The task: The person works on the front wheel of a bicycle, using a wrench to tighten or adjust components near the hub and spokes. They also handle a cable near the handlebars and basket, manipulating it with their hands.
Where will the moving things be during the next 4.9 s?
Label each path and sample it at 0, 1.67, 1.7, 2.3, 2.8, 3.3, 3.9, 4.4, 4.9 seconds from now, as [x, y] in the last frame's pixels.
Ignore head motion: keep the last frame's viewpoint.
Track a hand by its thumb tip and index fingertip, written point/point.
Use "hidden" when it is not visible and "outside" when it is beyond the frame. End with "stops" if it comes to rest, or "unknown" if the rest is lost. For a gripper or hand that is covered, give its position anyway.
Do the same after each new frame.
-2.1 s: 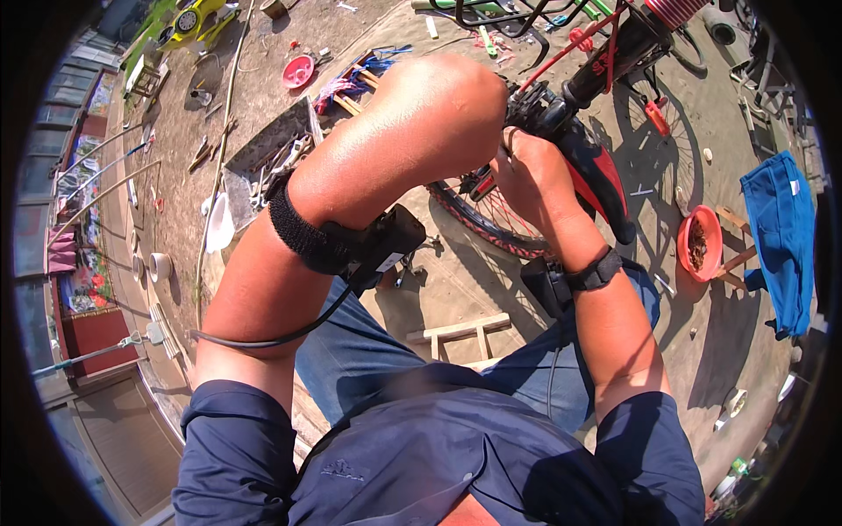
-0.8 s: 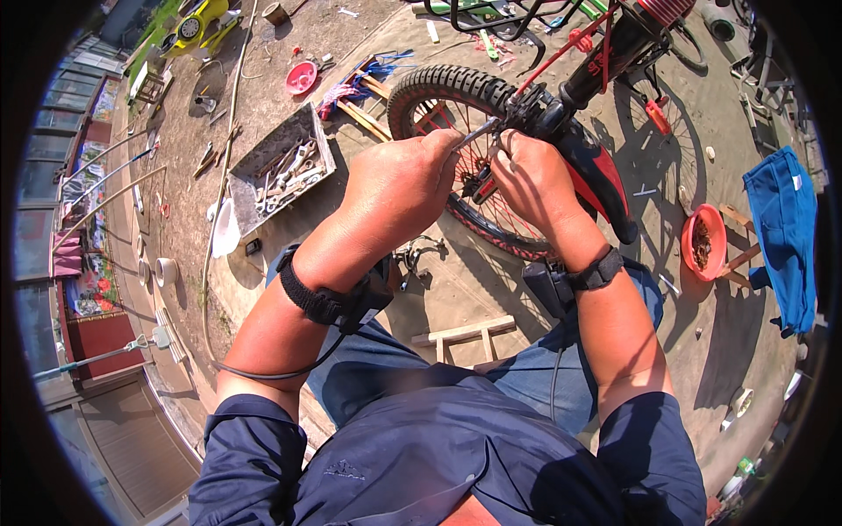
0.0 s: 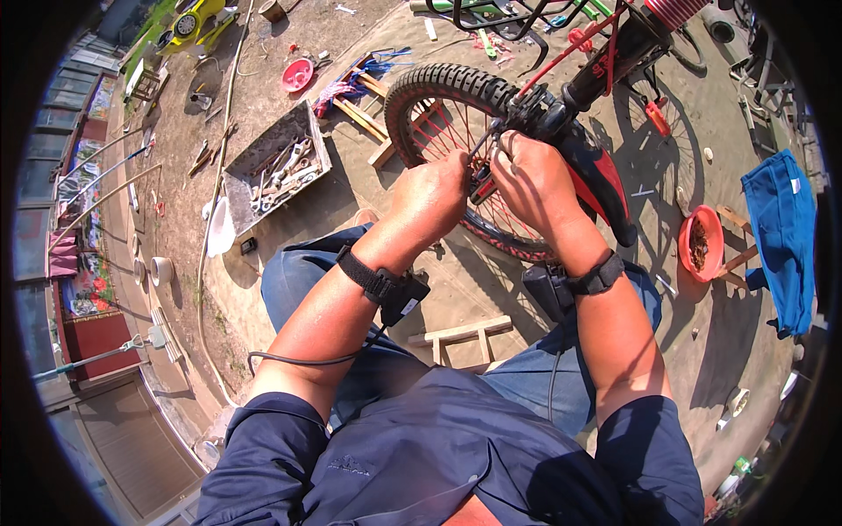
small metal wrench: [483, 141] [473, 137] [473, 137] [444, 150] [477, 133] [486, 137] [483, 143] [466, 144] [483, 127]
left hand: [466, 176]/[461, 165] [454, 165]/[454, 149] [454, 164]/[455, 148] [436, 180]/[436, 163] [458, 155]/[450, 150] [471, 164]/[455, 161] [475, 167]/[466, 159] [455, 177]/[457, 147] [468, 150]/[458, 149]

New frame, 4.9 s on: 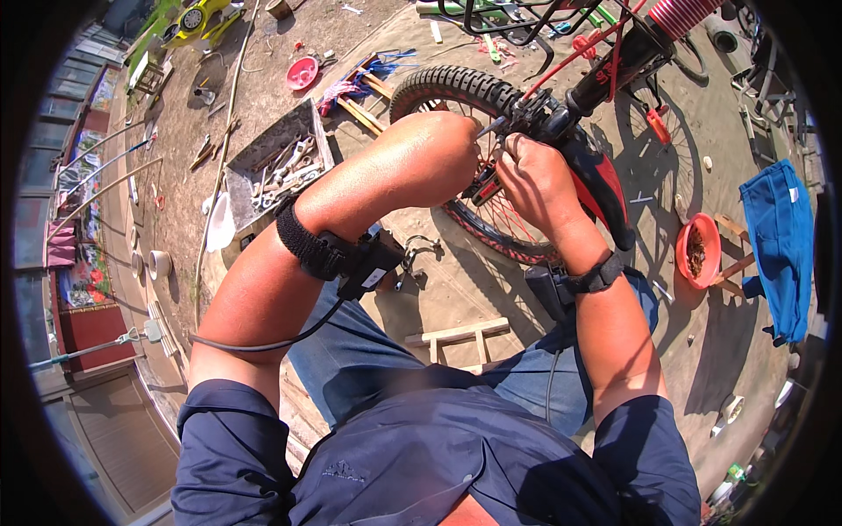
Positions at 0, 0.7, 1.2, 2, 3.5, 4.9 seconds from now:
small metal wrench: [487, 129] [491, 137] [489, 143] [442, 146] [483, 131] [476, 133]
red and black bicycle with wire basket: [578, 101] [577, 104] [577, 103] [573, 104] [597, 108] [594, 110]
left hand: [472, 150]/[461, 150] [476, 159]/[462, 152] [476, 173]/[473, 152] [453, 157]/[456, 164] [510, 136]/[508, 135] [481, 137]/[492, 148]
right hand: [501, 156]/[509, 160] [499, 157]/[505, 159] [502, 156]/[509, 161] [618, 135]/[611, 135] [590, 109]/[575, 100] [598, 127]/[580, 104]

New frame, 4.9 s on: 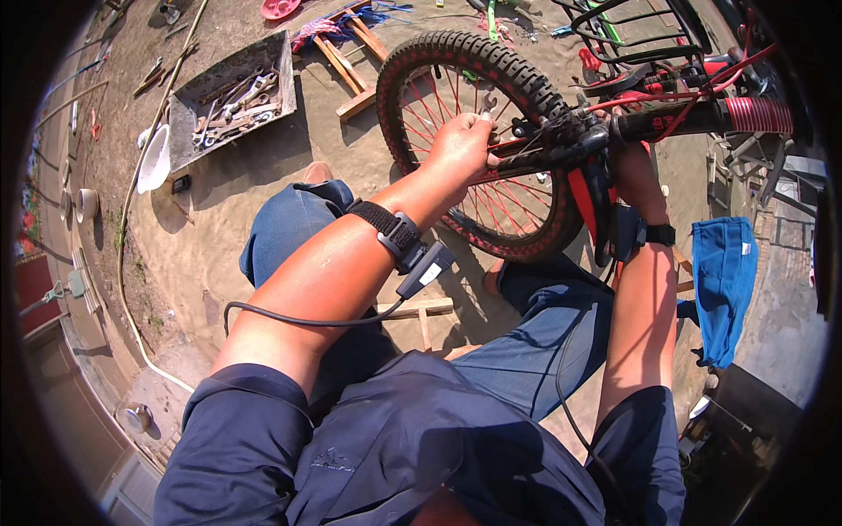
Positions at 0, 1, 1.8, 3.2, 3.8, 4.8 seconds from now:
small metal wrench: [485, 112] [508, 126] [504, 124] [502, 125] [504, 128] [431, 82]
left hand: [491, 118]/[496, 131] [495, 121]/[497, 118] [501, 128]/[495, 115] [504, 128]/[487, 120] [503, 134]/[491, 125] [452, 102]/[426, 103]
right hand: [602, 144]/[592, 117] [575, 152]/[599, 130] [573, 151]/[595, 131] [573, 145]/[596, 121] [597, 187]/[619, 149] unknown

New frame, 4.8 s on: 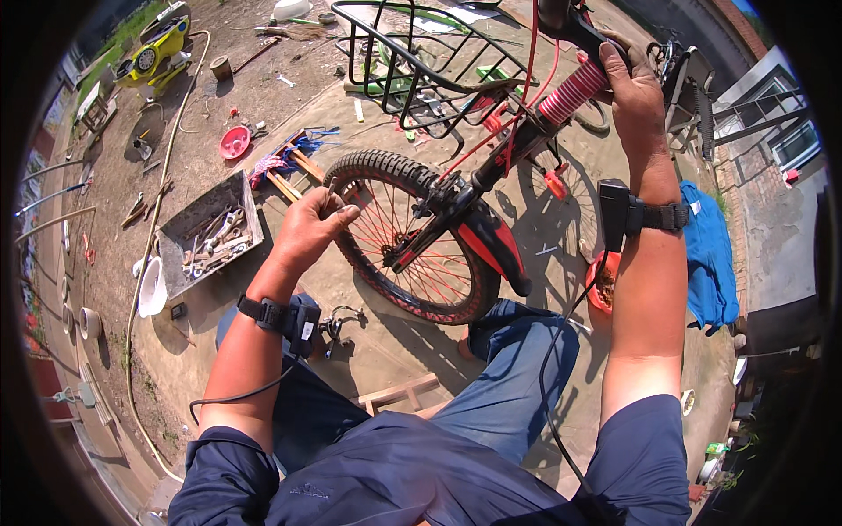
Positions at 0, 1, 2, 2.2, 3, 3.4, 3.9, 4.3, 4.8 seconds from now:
small metal wrench: [338, 200] outside [730, 345] [727, 345] [729, 340] [527, 243] [300, 291] [272, 325] [286, 356]
red and black bicycle with wire basket: [487, 175] [523, 183] [537, 195] [540, 199] [568, 208] [573, 188] [590, 221] [571, 217] [578, 218]
left hand: [355, 210]/[340, 215] outside [715, 306]/[772, 275] [712, 313]/[769, 283] [707, 301]/[762, 273] [499, 203]/[569, 140] [377, 260]/[362, 223] [355, 285]/[334, 244] [367, 313]/[346, 268]
right hand: [604, 47]/[597, 35] [590, 43]/[585, 32] [657, 127]/[637, 94] [657, 135]/[636, 103] [818, 239]/[796, 247] [807, 244]/[793, 256] [785, 206]/[781, 201] [764, 168]/[770, 162] [777, 168]/[768, 178]

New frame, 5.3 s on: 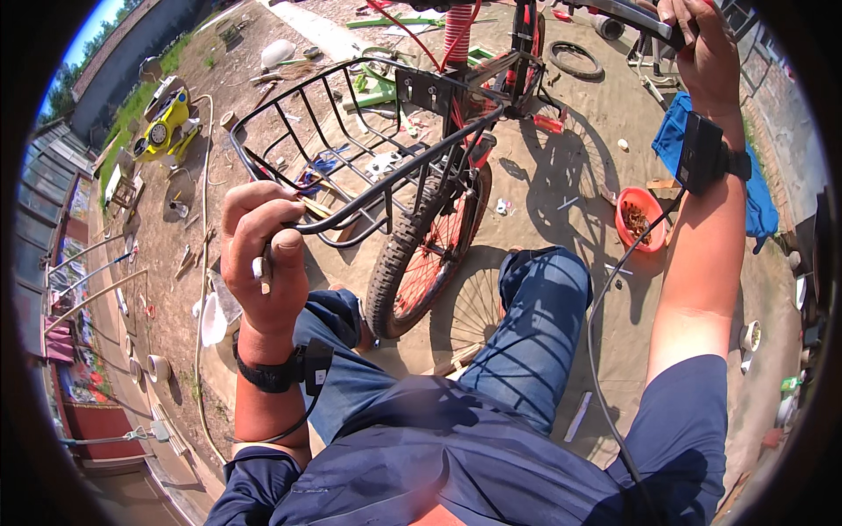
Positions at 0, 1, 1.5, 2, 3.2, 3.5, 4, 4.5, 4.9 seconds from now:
small metal wrench: [261, 268] [254, 278] [254, 279] [274, 281] [281, 279] stops
red and black bicycle with wire basket: [450, 116] [481, 127] [479, 123] [450, 110] [450, 112] [448, 110] [448, 110] [449, 102] [446, 103]
left hand: [300, 227]/[295, 205] [288, 237]/[293, 209] [288, 237]/[294, 210] [311, 232]/[308, 215] [320, 232]/[313, 212] [320, 233]/[315, 213] [325, 230]/[317, 211] stops
right hand: outside/[688, 1] [696, 0]/[690, 7] [697, 3]/[689, 8] [689, 6]/[688, 26] [692, 8]/[697, 33] [692, 9]/[699, 38] [694, 10]/[699, 34] stops

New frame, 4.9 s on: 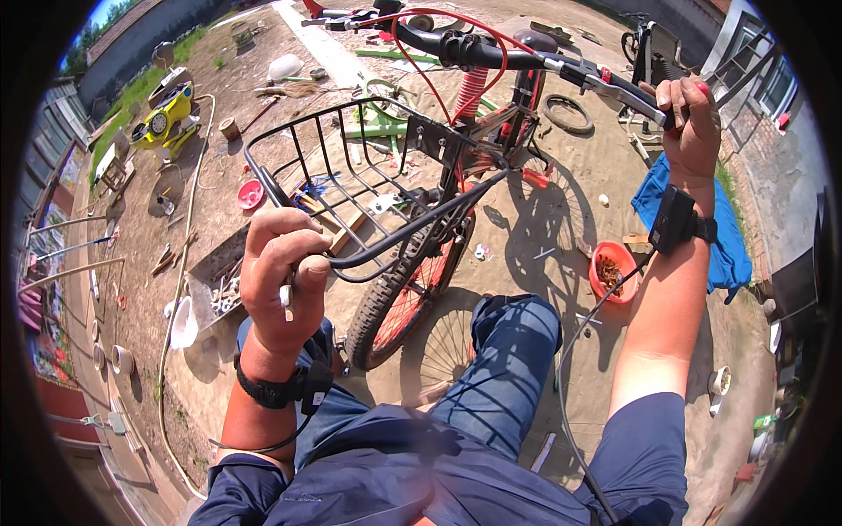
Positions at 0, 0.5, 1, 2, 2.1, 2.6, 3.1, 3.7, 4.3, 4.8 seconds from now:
small metal wrench: [287, 296] [287, 295] [289, 296] [283, 291] [278, 289] [242, 278] [282, 267] [278, 236] [289, 260] [297, 259]
red and black bicycle with wire basket: [455, 158] [449, 157] [449, 157] [444, 159] [453, 156] [454, 157] [439, 164] stops
left hand: [331, 255]/[321, 238] [333, 256]/[321, 237] [333, 254]/[323, 236] [320, 247]/[309, 216] [313, 245]/[298, 208] [272, 237]/[259, 204] [313, 245]/[293, 220] [318, 226]/[308, 211] [328, 238]/[315, 226] [338, 238]/[320, 229]

